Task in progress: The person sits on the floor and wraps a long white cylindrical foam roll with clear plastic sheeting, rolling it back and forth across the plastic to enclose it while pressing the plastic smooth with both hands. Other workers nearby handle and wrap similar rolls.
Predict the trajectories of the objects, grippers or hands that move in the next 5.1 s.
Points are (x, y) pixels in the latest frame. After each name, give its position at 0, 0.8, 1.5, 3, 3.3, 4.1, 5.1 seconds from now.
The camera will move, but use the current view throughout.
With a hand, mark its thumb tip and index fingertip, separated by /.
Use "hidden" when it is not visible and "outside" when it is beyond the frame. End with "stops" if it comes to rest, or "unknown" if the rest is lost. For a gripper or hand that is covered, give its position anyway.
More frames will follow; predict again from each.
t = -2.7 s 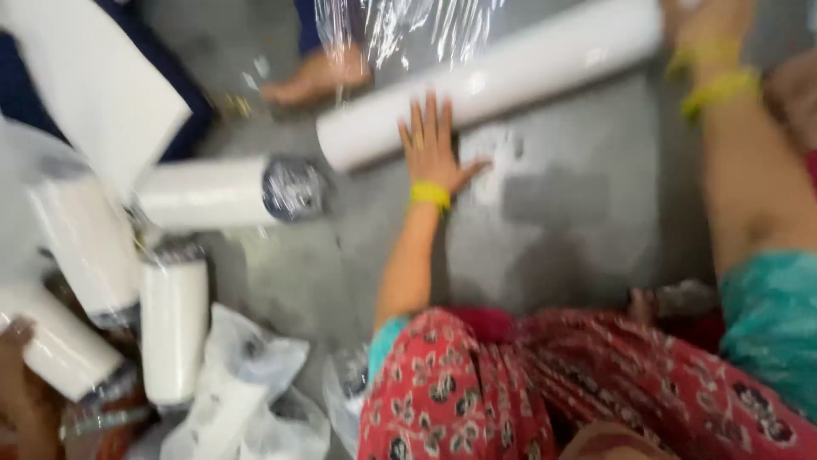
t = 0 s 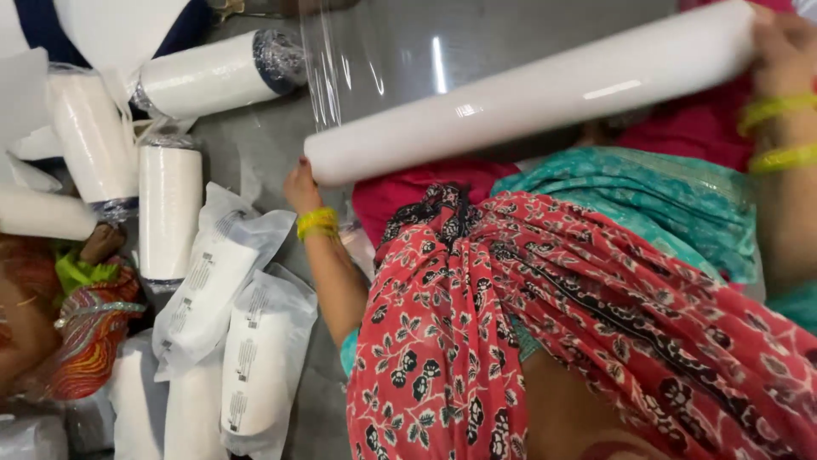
long white roll of clear plastic film: (526, 97) (514, 113) (519, 119) (518, 131) (521, 128) (523, 130) (515, 132)
left hand: (306, 161)/(314, 170) (339, 144)/(342, 162) (344, 146)/(344, 171) (348, 160)/(351, 176) stops

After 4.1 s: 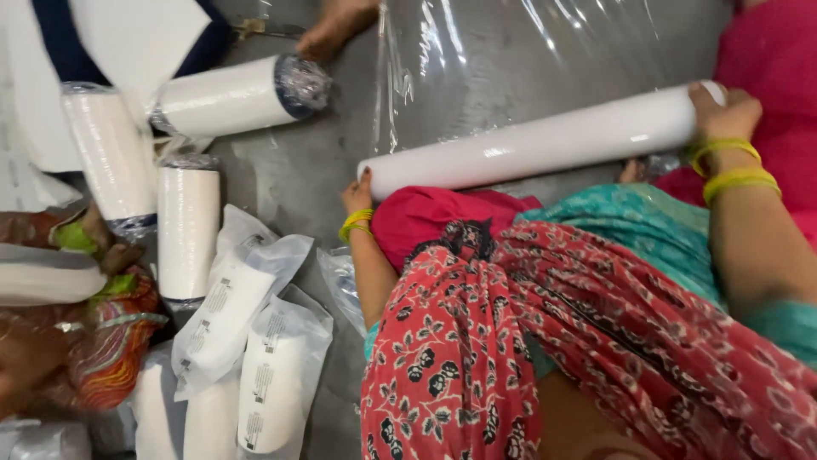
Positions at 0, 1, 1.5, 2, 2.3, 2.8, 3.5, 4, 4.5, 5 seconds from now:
left hand: (368, 168)/(368, 188) (365, 173)/(367, 187) (369, 174)/(372, 192) (369, 175)/(371, 197) (368, 175)/(366, 201) (370, 174)/(366, 198) (367, 177)/(365, 190) (373, 183)/(347, 175) (466, 143)/(439, 103) (521, 152)/(478, 93)
right hand: (693, 89)/(704, 92) (691, 97)/(705, 101) (690, 88)/(708, 96) (689, 89)/(705, 96) (687, 90)/(701, 98) (691, 95)/(706, 104) (690, 91)/(705, 95) (618, 115)/(669, 60) (530, 145)/(549, 74) (528, 143)/(545, 78)

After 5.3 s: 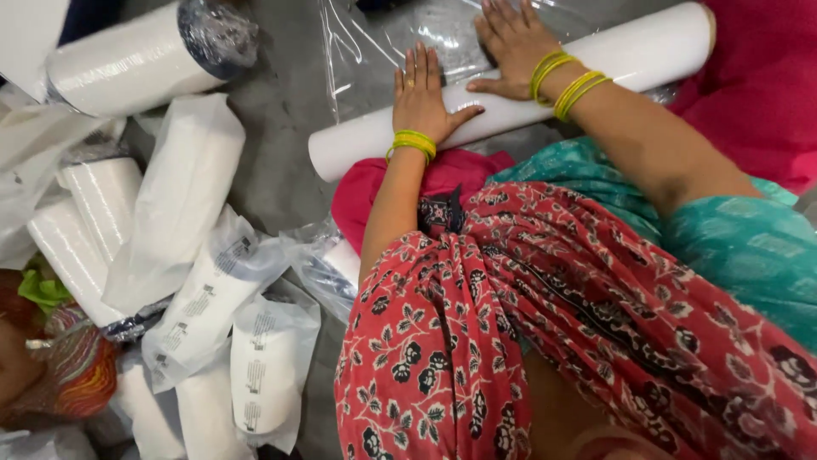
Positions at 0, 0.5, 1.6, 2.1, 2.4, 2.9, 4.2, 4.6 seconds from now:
long white roll of clear plastic film: (511, 95) (512, 91) (513, 80) (514, 97) (517, 98) (519, 97) (516, 98) (505, 71)
left hand: (483, 110)/(426, 47) (482, 109)/(423, 35) (494, 137)/(449, 65) (479, 150)/(445, 75) (478, 155)/(449, 84) (484, 145)/(443, 66) (483, 134)/(447, 37) (479, 103)/(424, 34)
right hand: (470, 88)/(480, 15) (468, 90)/(484, 11) (485, 60)/(503, 23) (493, 128)/(520, 57) (476, 91)/(503, 15) (473, 99)/(498, 20) (468, 81)/(494, 29) (474, 118)/(486, 49)

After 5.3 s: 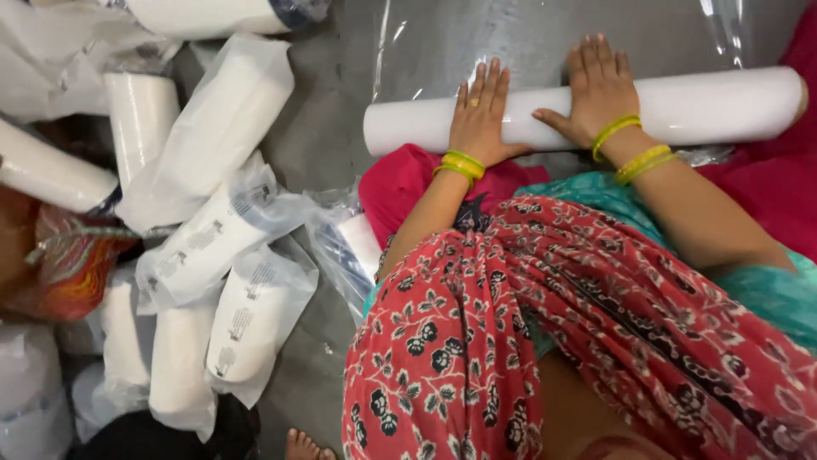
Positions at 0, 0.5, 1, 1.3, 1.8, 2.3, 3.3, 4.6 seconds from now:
long white roll of clear plastic film: (582, 115) (577, 116) (582, 115) (575, 115) (573, 118) (573, 121) (581, 84) (571, 88)
left hand: (529, 143)/(504, 63) (528, 149)/(506, 71) (533, 153)/(515, 69) (530, 149)/(516, 63) (531, 152)/(516, 67) (530, 150)/(516, 69) (531, 123)/(517, 57) (392, 78)/(338, 83)
right hand: (536, 116)/(575, 47) (537, 107)/(584, 38) (540, 122)/(584, 56) (536, 131)/(579, 70) (536, 132)/(578, 71) (535, 135)/(578, 75) (551, 127)/(575, 51) (534, 128)/(572, 51)

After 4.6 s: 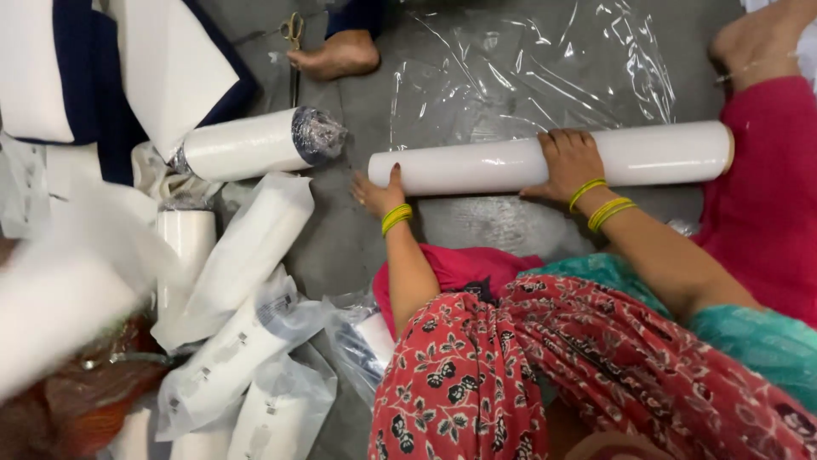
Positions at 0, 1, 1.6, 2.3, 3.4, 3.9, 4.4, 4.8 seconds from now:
long white roll of clear plastic film: (549, 162) (546, 175) (553, 126) (546, 131) (541, 187) (551, 172) (534, 167) (545, 173)
left hand: (399, 167)/(355, 174) (497, 145)/(455, 106) (512, 194)/(478, 132) (500, 172)/(469, 135) (500, 213)/(468, 162) (391, 196)/(386, 204) (378, 192)/(372, 201) (381, 191)/(373, 210)
right hand: (523, 196)/(543, 134) (513, 198)/(532, 135) (499, 141)/(522, 89) (494, 154)/(514, 103) (630, 137)/(672, 113) unknown

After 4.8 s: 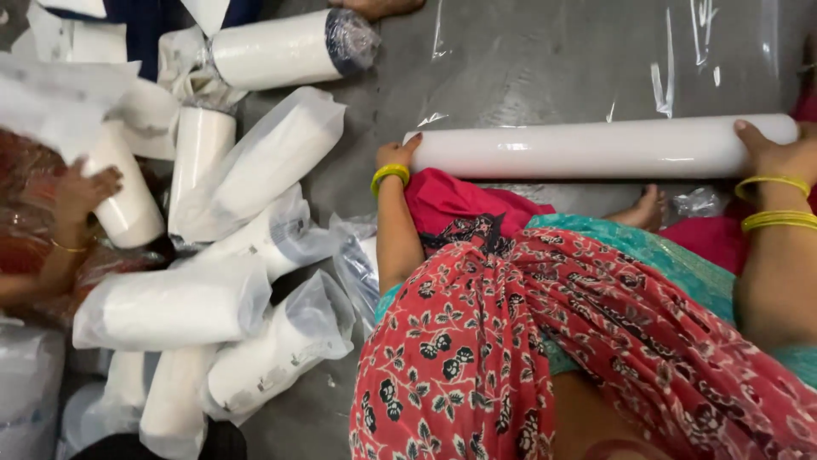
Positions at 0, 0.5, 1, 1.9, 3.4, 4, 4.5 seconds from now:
right hand: (744, 134)/(789, 125) (751, 154)/(797, 148) (750, 160)/(802, 155) stops

